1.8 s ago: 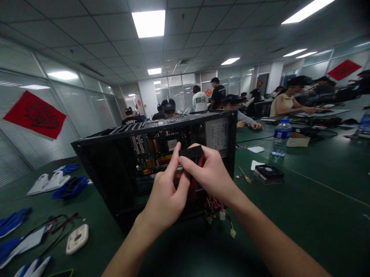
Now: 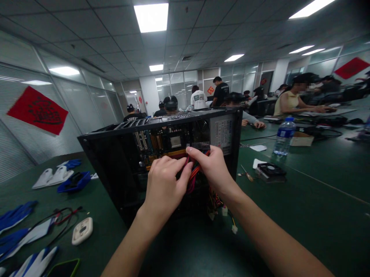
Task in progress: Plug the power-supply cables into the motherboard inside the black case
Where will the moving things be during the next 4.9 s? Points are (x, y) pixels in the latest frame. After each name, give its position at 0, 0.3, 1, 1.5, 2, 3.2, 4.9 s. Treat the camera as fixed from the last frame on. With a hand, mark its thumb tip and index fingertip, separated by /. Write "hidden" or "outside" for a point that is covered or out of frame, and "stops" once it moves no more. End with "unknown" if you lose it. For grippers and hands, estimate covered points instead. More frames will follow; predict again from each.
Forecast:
black power connector with multicolored wires: (200, 147) (192, 152) (181, 166) (181, 167) (180, 167) (179, 170) (178, 171)
left hand: (189, 164)/(190, 162) (181, 164)/(182, 167) (175, 171)/(171, 174) (173, 171)/(170, 174) (175, 169)/(173, 172) (176, 172)/(177, 176) (177, 170)/(177, 175)
right hand: (186, 149)/(189, 155) (181, 152)/(181, 156) (178, 164)/(177, 169) (178, 164)/(175, 165) (179, 164)/(176, 166) (177, 166)/(175, 168) unknown

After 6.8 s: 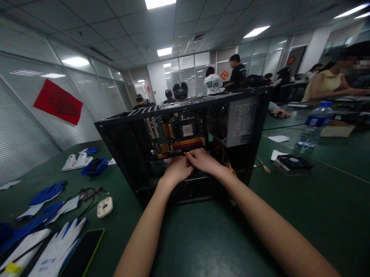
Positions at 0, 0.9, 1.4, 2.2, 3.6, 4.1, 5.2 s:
black power connector with multicolored wires: (189, 157) (189, 157) (189, 157) (193, 158) (184, 160) (200, 130) (210, 206)
left hand: (190, 166)/(189, 170) (190, 167)/(190, 171) (188, 168)/(190, 171) (192, 166)/(192, 170) (177, 149)/(179, 141) (165, 136)/(168, 139) (207, 206)/(211, 214)
right hand: (186, 154)/(186, 164) (186, 153)/(187, 165) (186, 156)/(189, 167) (193, 162)/(192, 166) (180, 165)/(176, 161) (182, 163)/(185, 161) (182, 170)/(186, 168)

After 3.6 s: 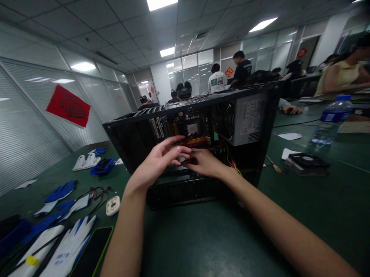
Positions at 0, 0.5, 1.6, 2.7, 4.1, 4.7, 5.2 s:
black power connector with multicolored wires: (190, 159) (205, 128) (218, 205) hidden (202, 155) (191, 154) (194, 153)
left hand: (183, 148)/(184, 140) (171, 135)/(173, 138) (215, 206)/(218, 213) unknown
right hand: (185, 164)/(181, 160) (188, 162)/(190, 160) (188, 169)/(191, 168) (189, 167)/(190, 168) (196, 174)/(193, 177) (193, 165)/(188, 164) unknown

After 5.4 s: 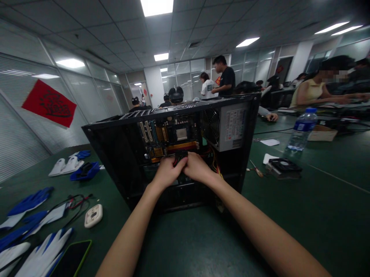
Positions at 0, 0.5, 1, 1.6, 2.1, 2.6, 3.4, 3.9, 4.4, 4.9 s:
left hand: (186, 159)/(181, 170) (184, 156)/(180, 169) (185, 157)/(180, 166) (178, 155)/(178, 166) (178, 155)/(180, 166) (179, 157)/(183, 167) (180, 157)/(183, 169) (178, 163)/(177, 172) stops
right hand: (184, 165)/(178, 163) (187, 153)/(179, 154) (185, 149)/(187, 157) (186, 146)/(187, 154) (184, 147)/(186, 156) (185, 147)/(185, 155) (182, 149)/(184, 156) (184, 155)/(186, 156) stops

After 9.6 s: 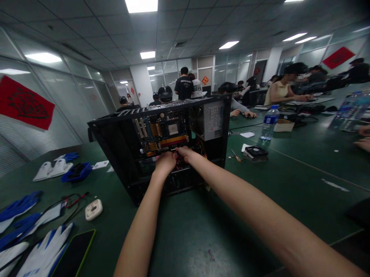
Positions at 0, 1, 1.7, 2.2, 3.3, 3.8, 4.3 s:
black computer case: (165, 148) (167, 143) (171, 140) stops
left hand: (175, 154)/(174, 159) (178, 154)/(176, 161) (178, 156)/(176, 161) (179, 155)/(177, 160) (177, 161)/(177, 163) (178, 161)/(178, 165) (178, 150)/(179, 160)
right hand: (175, 149)/(175, 150) (177, 151)/(181, 154) (178, 153)/(179, 157) (180, 152)/(180, 156) (176, 155)/(178, 159) (182, 161)/(182, 162) (177, 159)/(177, 161)

